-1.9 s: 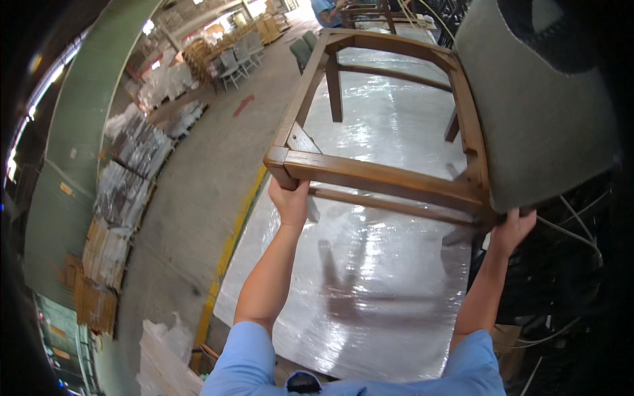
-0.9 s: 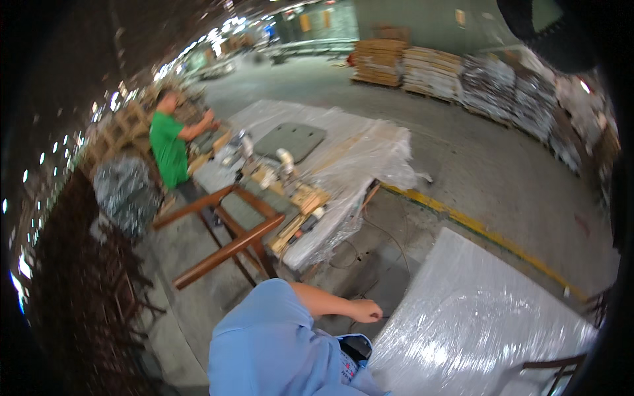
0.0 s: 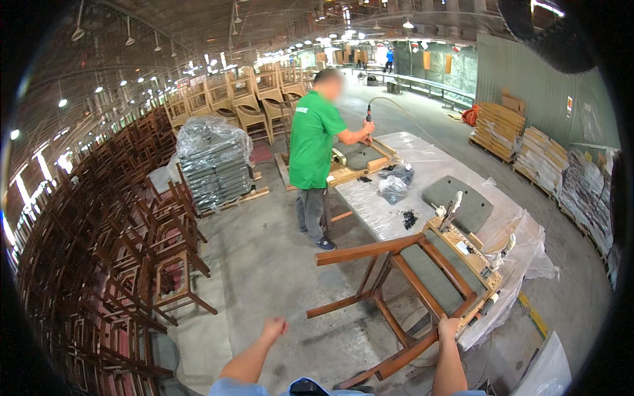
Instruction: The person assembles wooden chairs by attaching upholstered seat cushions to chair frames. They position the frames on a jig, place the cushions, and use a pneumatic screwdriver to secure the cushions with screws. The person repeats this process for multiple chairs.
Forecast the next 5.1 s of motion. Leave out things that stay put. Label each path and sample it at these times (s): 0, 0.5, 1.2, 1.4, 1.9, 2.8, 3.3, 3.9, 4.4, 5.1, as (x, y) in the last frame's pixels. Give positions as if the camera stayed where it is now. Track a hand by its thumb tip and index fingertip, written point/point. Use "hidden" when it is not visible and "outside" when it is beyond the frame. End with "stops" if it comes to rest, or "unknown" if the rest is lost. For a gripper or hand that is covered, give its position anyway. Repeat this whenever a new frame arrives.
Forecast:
wooden chair with green padded backrest: (408, 292) (411, 289) (415, 293) (415, 296) (387, 318) outside hidden hidden hidden hidden
left hand: (286, 319)/(289, 325) (387, 256)/(381, 253) (406, 256)/(400, 260) (401, 256)/(394, 259) (343, 292)/(338, 294) outside/(316, 394) unknown
right hand: (443, 315)/(452, 320) (448, 323)/(456, 324) (453, 328)/(453, 331) (448, 333)/(446, 336) (388, 376)/(385, 380) unknown

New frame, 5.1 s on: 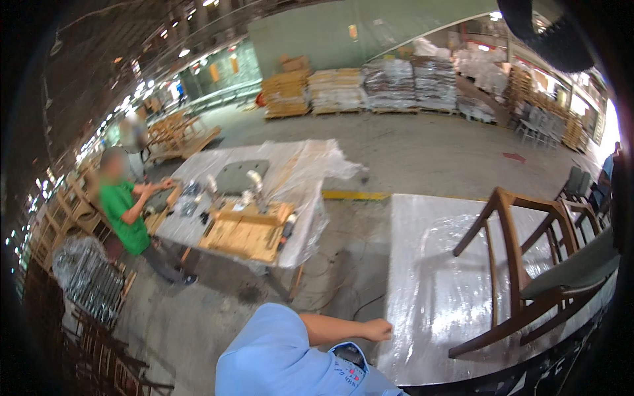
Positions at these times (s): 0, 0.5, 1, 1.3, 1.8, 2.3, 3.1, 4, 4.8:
green upholstered cushion: (241, 176) (241, 176) (241, 176) (241, 176) (241, 176) (236, 183) (209, 150) (174, 262) (217, 234)
left hand: (389, 339)/(388, 335) (263, 363)/(264, 363) (224, 353)/(227, 354) (188, 341)/(190, 342) (185, 287)/(186, 289) (184, 288)/(185, 291) (180, 267)/(182, 268) (171, 295)/(180, 293) (205, 260)/(220, 267)
right hand: (442, 378)/(443, 378) (357, 357)/(357, 360) (251, 321)/(255, 321) (160, 263)/(162, 261) (186, 156)/(192, 156) (253, 192)/(253, 201) (215, 146)/(222, 145) (178, 226)/(189, 221) (237, 284)/(234, 263)

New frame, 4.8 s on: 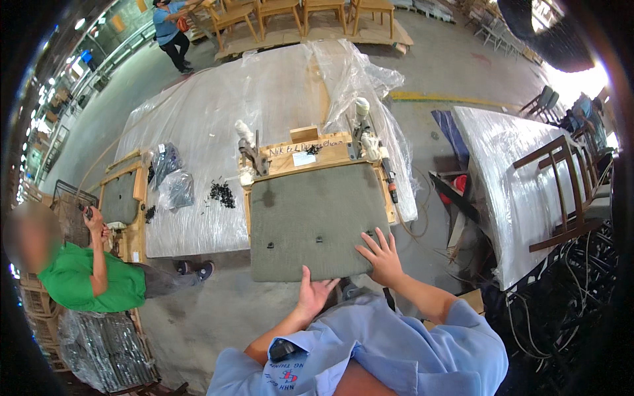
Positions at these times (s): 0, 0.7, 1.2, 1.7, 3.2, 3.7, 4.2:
green upholstered cushion: (317, 223) (314, 197) (307, 199) stops
left hand: (301, 267)/(318, 259) (239, 230)/(238, 236) (254, 227)/(252, 235) (294, 368)/(297, 367) outside outside outside
right hand: (372, 272)/(359, 249) (358, 243)/(352, 216) (361, 228)/(359, 207) (288, 254)/(283, 238) outside outside outside

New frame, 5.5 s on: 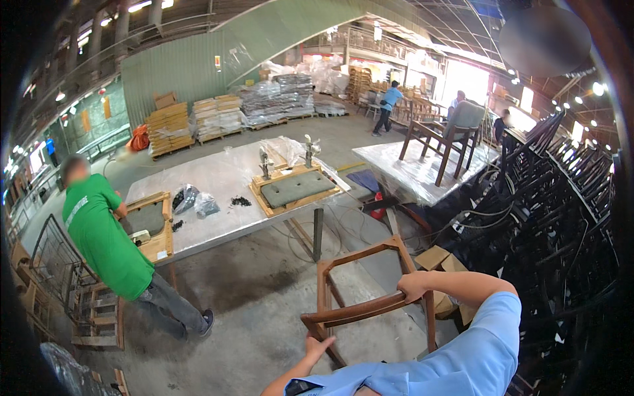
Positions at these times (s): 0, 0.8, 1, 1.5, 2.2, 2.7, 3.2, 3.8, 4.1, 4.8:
bare wooden chair frame: (369, 302) (350, 265) (355, 251) (335, 207) (306, 161) (313, 158) (309, 156) (304, 172) (304, 168) (295, 164)
left hand: (329, 340)/(314, 331) (297, 313)/(291, 306) (301, 299)/(293, 294) (296, 239)/(290, 238) (271, 193)/(266, 195) (269, 194)/(264, 197) (271, 196)/(265, 201) (271, 205)/(259, 213) (273, 197)/(268, 214) (272, 207)/(271, 217)
right hand: (407, 301)/(407, 296) (373, 276)/(370, 270) (385, 278)/(392, 268) (369, 243)/(368, 244) (335, 177)/(336, 186) (331, 176)/(334, 187) (333, 177)/(336, 188) (327, 185)/(334, 192) (322, 184)/(326, 193) (330, 190)/(334, 194)

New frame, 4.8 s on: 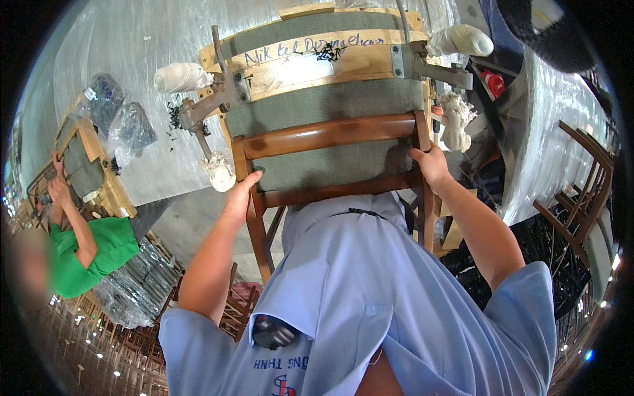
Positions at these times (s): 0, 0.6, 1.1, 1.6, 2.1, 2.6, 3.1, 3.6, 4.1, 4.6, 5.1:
toggle clamp with white-wrapped handle: (203, 104) (203, 104) (203, 104) (215, 82) (249, 79) (245, 80) (219, 107) stops
toggle clamp with white-wrapped handle: (448, 74) (448, 74) (448, 74) (448, 74) (448, 74) (448, 74) (446, 66) (417, 61) (421, 54) (413, 61) (410, 55)
left hand: (257, 173)/(257, 170) (255, 166)/(252, 164) (256, 158)/(252, 158) (268, 149)/(263, 149) (267, 153)/(262, 155) (266, 151)/(263, 152) (259, 153)/(258, 152) (256, 157)/(252, 153) (259, 159)/(255, 157) (300, 92)/(296, 88) (294, 43)/(289, 40)
right hand: (412, 152)/(416, 149) (411, 142)/(419, 144) (411, 136)/(427, 127) (176, 34)/(202, 13) (196, 11)/(214, 9) (209, 11)/outside outside outside outside outside outside

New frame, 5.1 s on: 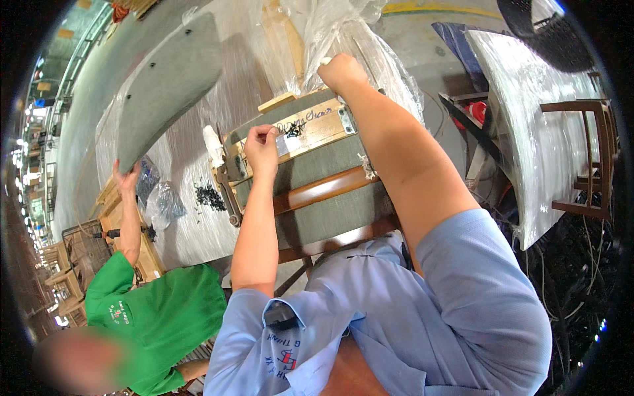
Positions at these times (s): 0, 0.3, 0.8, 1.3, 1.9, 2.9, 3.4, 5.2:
small bunch of black screws: (292, 131) (292, 131) (280, 128) (282, 131) (292, 128) (314, 266) (345, 265) (343, 264)
pneumatic screwdriver: hidden hidden hidden hidden hidden (402, 134) (457, 211) (441, 227)
left hand: (273, 130)/(270, 129) (275, 121)/(275, 114) (283, 119)/(281, 122) (277, 126)/(277, 126) (289, 115)/(285, 122) (314, 259)/(315, 260) (353, 259)/(353, 261) (357, 259)/(351, 261)
right hand: (327, 69)/(336, 72) (325, 69)/(335, 70) (324, 70)/(334, 71) (326, 70)/(335, 70) (324, 71)/(334, 71) (387, 127)/(394, 120) (443, 182)/(443, 178) (443, 201)/(440, 206)

